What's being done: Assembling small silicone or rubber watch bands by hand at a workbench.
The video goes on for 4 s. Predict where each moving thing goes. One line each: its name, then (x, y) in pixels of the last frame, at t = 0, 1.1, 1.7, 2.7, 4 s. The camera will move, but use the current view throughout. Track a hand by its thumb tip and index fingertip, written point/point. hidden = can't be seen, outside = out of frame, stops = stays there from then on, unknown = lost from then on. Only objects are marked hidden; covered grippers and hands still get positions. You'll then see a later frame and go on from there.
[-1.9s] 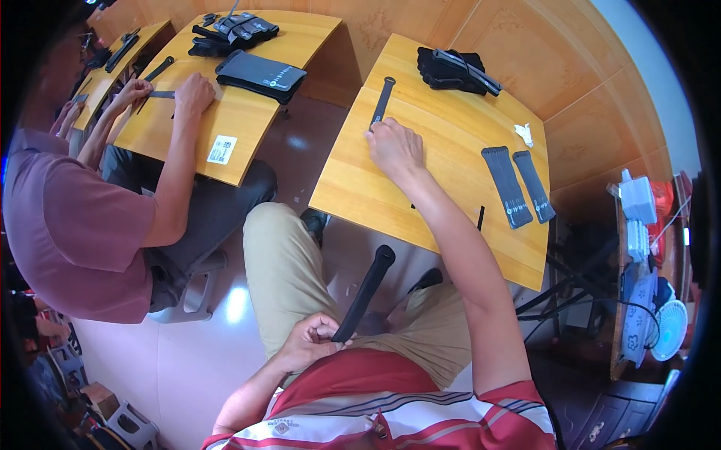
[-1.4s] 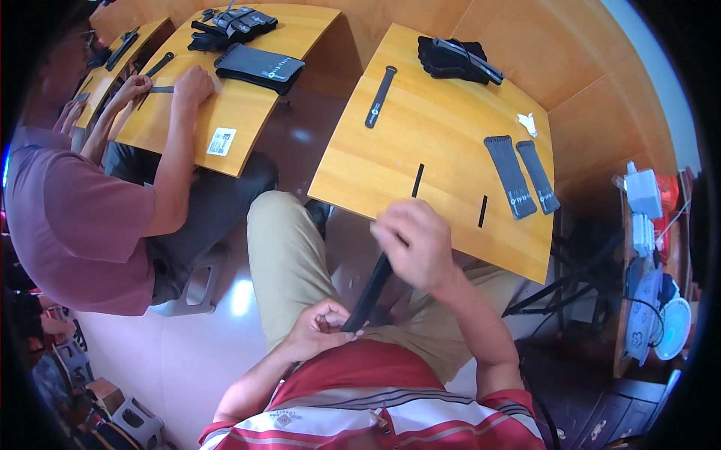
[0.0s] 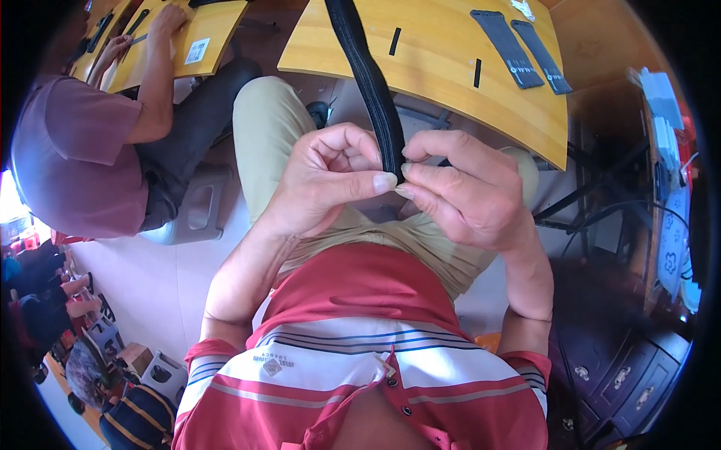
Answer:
black fabric sleeve: (368, 79) (386, 84) (393, 88) (399, 86) (477, 111)
left hand: (383, 182)/(375, 161) (412, 183)/(403, 165) (413, 179)/(402, 166) (418, 176)/(410, 159) (426, 201)/(430, 169)
right hand: (411, 191)/(415, 171) (438, 185)/(443, 179) (439, 183)/(438, 173) (432, 180)/(439, 176) (442, 197)/(456, 194)

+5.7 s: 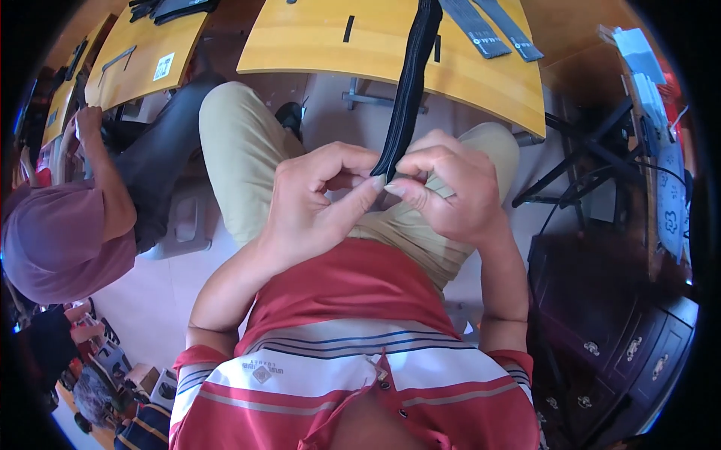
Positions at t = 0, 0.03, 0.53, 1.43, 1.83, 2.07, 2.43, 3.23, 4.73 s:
black fabric sleeve: (410, 88) (409, 87) (400, 92) (389, 97) (387, 95) (390, 97) (397, 123) (373, 167) (373, 160)
left hand: (373, 182)/(377, 163) (374, 182)/(378, 164) (375, 180)/(377, 167) (374, 177)/(375, 166) (374, 182)/(376, 168) (374, 183)/(376, 169) (373, 189)/(372, 177) (348, 214)/(348, 200) (353, 193)/(356, 177)
right hand: (393, 187)/(402, 172) (393, 187)/(404, 172) (395, 183)/(397, 174) (395, 180)/(397, 171) (395, 181)/(393, 173) (394, 184)/(392, 174) (387, 195)/(389, 174) (367, 219)/(369, 204) (368, 199)/(366, 194)

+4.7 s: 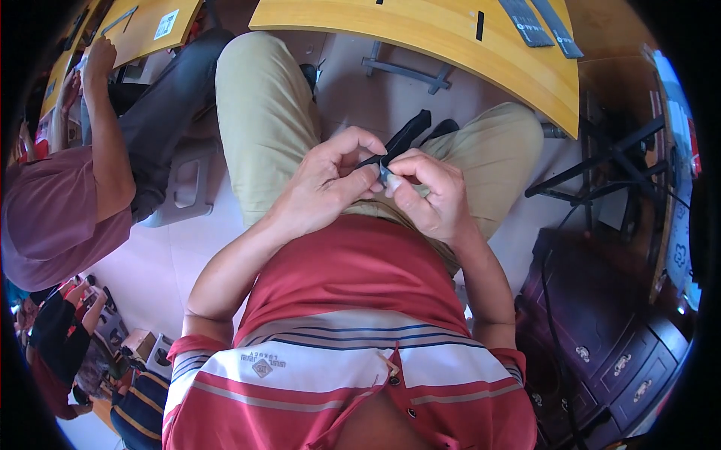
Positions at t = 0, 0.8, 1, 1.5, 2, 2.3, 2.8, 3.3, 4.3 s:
black fabric sleeve: (402, 138) (386, 173) (385, 175) (389, 182) (398, 184) (403, 186) (407, 183) (408, 184) (405, 190)
left hand: (376, 172)/(382, 155) (394, 181)/(397, 162) (396, 188)/(397, 164) (397, 195)/(400, 172) (404, 200)/(408, 176) (406, 197)/(417, 174) (413, 196)/(418, 174) (411, 195)/(415, 174) (401, 193)/(399, 186)
right hand: (393, 181)/(391, 175) (406, 169)/(397, 171) (406, 173)/(396, 175) (407, 185)/(401, 186) (418, 191)/(412, 189) (422, 194)/(419, 188) (426, 188)/(436, 170) (425, 189)/(447, 182) (415, 187)/(441, 188)

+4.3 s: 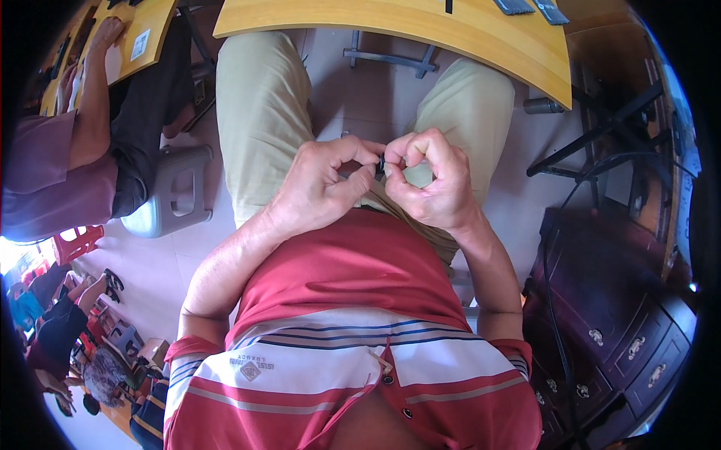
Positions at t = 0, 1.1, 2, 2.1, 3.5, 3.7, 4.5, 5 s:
black fabric sleeve: (380, 169) (379, 165) (373, 158) (373, 157) (395, 122) (394, 127) (333, 175) (344, 156)
gray strap with white logo: hidden hidden hidden hidden hidden hidden (627, 42) outside
left hand: (375, 172)/(374, 166) (362, 171)/(360, 171) (363, 168)/(367, 166) (363, 168)/(368, 166) (356, 163)/(352, 167) (361, 163)/(358, 165) (283, 202)/(283, 208) (303, 181)/(298, 186)
right hand: (390, 165)/(415, 162) (402, 160)/(431, 160) (380, 171)/(382, 165) (379, 173)/(382, 168) (369, 161)/(368, 155) (372, 158)/(372, 154) (646, 62)/(638, 53) unknown

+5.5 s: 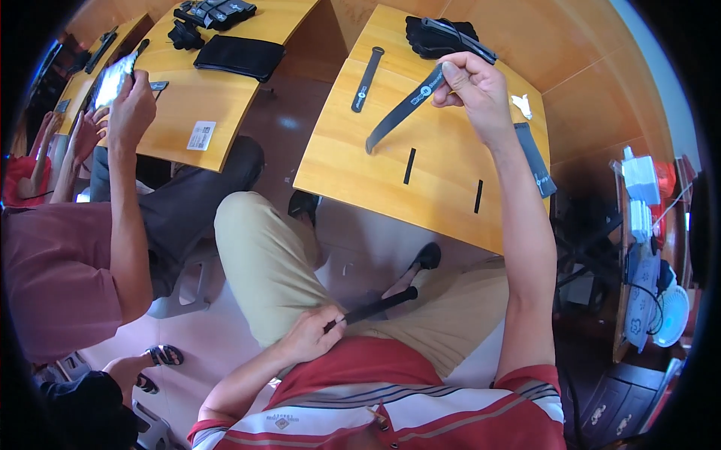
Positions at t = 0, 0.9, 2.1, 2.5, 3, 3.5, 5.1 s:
black fabric sleeve: (374, 307) (379, 303) (380, 307) (385, 312) (383, 310) (384, 307) (392, 303)
gray strap with white logo: (404, 109) (397, 94) (395, 69) (395, 69) (395, 69) (396, 76) hidden
left hand: (343, 326)/(339, 324) (349, 327)/(345, 320) (352, 329)/(346, 324) (355, 329)/(348, 324) (353, 325)/(346, 322) (352, 325)/(345, 322) (384, 333)/(378, 329)
right hand: (444, 63)/(434, 65) (404, 54)/(405, 54) (363, 92)/(367, 92) (371, 82)/(375, 81) (350, 115)/(353, 117) (377, 104)/(380, 105) (388, 331)/(388, 311)

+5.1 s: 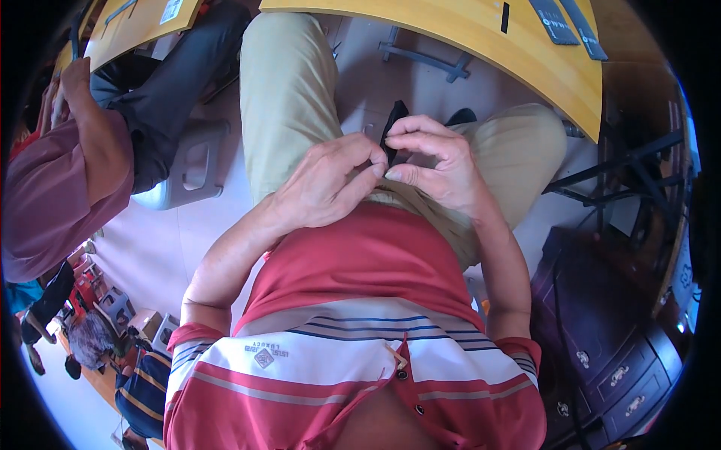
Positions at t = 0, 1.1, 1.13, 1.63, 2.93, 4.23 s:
black fabric sleeve: (393, 129) (390, 133) (391, 132) (379, 160) (329, 51) outside
gray strap with white logo: hidden hidden hidden (474, 138) outside outside
left hand: (381, 168)/(376, 166) (383, 161)/(371, 151) (383, 161)/(372, 150) (322, 178)/(318, 194) (378, 54)/(374, 50) outside
right hand: (391, 171)/(391, 144) (392, 161)/(396, 152) (393, 161)/(396, 152) (536, 144)/(530, 143) outside outside

